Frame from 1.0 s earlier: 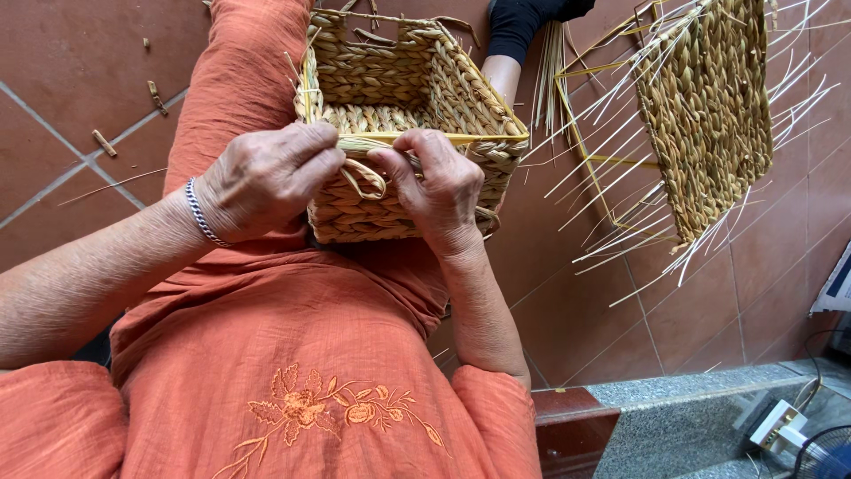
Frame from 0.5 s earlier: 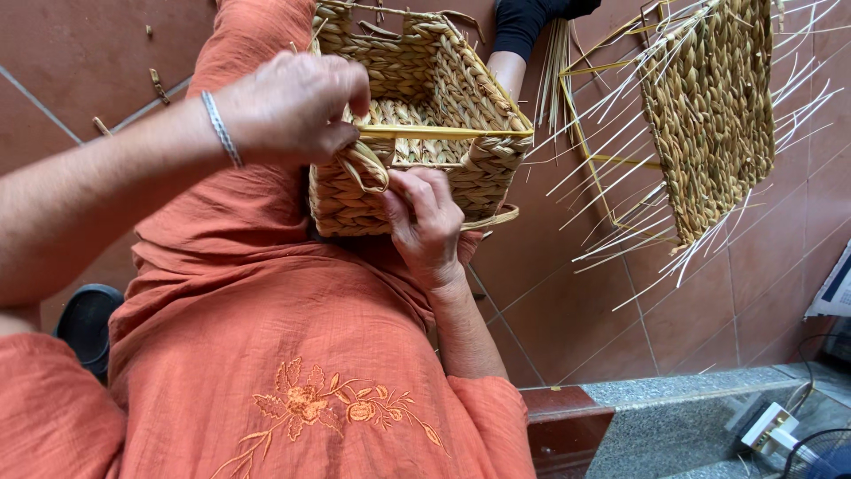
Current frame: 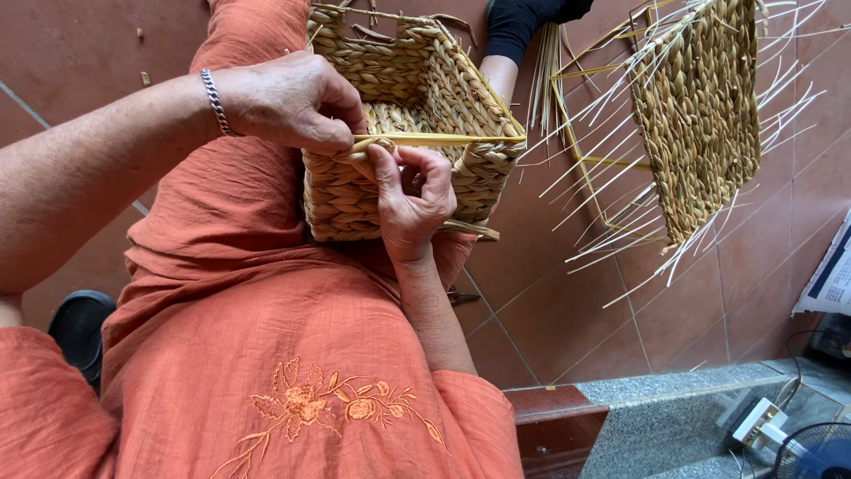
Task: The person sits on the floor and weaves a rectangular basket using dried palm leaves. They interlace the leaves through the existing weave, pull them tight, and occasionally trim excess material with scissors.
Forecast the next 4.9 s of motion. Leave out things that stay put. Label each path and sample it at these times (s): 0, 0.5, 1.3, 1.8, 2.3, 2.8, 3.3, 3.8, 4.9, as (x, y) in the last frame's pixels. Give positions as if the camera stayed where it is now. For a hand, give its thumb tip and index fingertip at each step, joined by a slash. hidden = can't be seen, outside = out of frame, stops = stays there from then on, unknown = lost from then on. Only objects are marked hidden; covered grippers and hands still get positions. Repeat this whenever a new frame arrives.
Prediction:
dried palm leaf strand: (368, 154) (360, 158) (357, 160) (360, 166) (357, 161) (361, 160) (375, 171) (375, 177) (527, 224)
left hand: (347, 141)/(358, 137) (359, 143)/(383, 139) (358, 148)/(383, 144) (364, 145)/(382, 146) (358, 148)/(388, 143) (358, 147)/(390, 141) (370, 139)/(382, 137) (387, 141)/(394, 132) (400, 162)/(390, 156)
right hand: (378, 150)/(399, 147) (347, 173)/(371, 146) (352, 176)/(373, 151) (355, 178)/(380, 155) (373, 149)/(395, 155) (360, 181)/(381, 149) (367, 179)/(392, 167) (369, 187)/(388, 171) (426, 167)/(444, 173)

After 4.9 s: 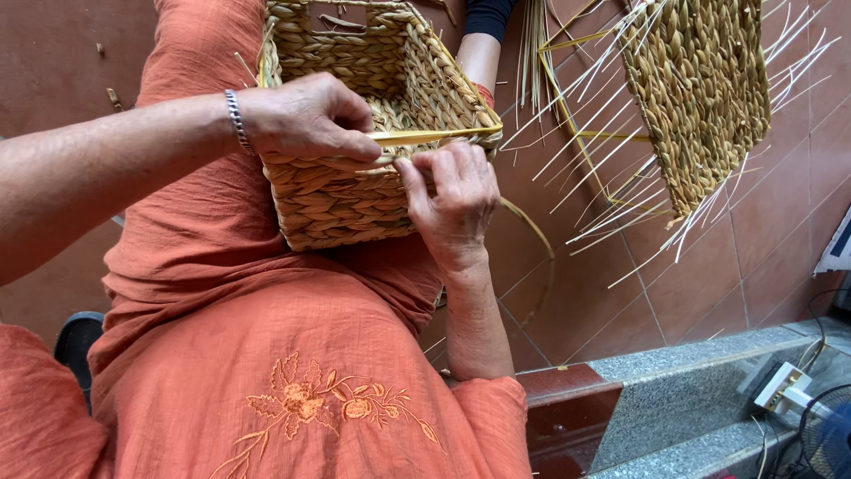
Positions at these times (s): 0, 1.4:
dried palm leaf strand: (512, 210) (394, 85)
left hand: (374, 157)/(366, 150) (373, 67)/(370, 71)
right hand: (399, 160)/(418, 165) (357, 153)/(341, 147)

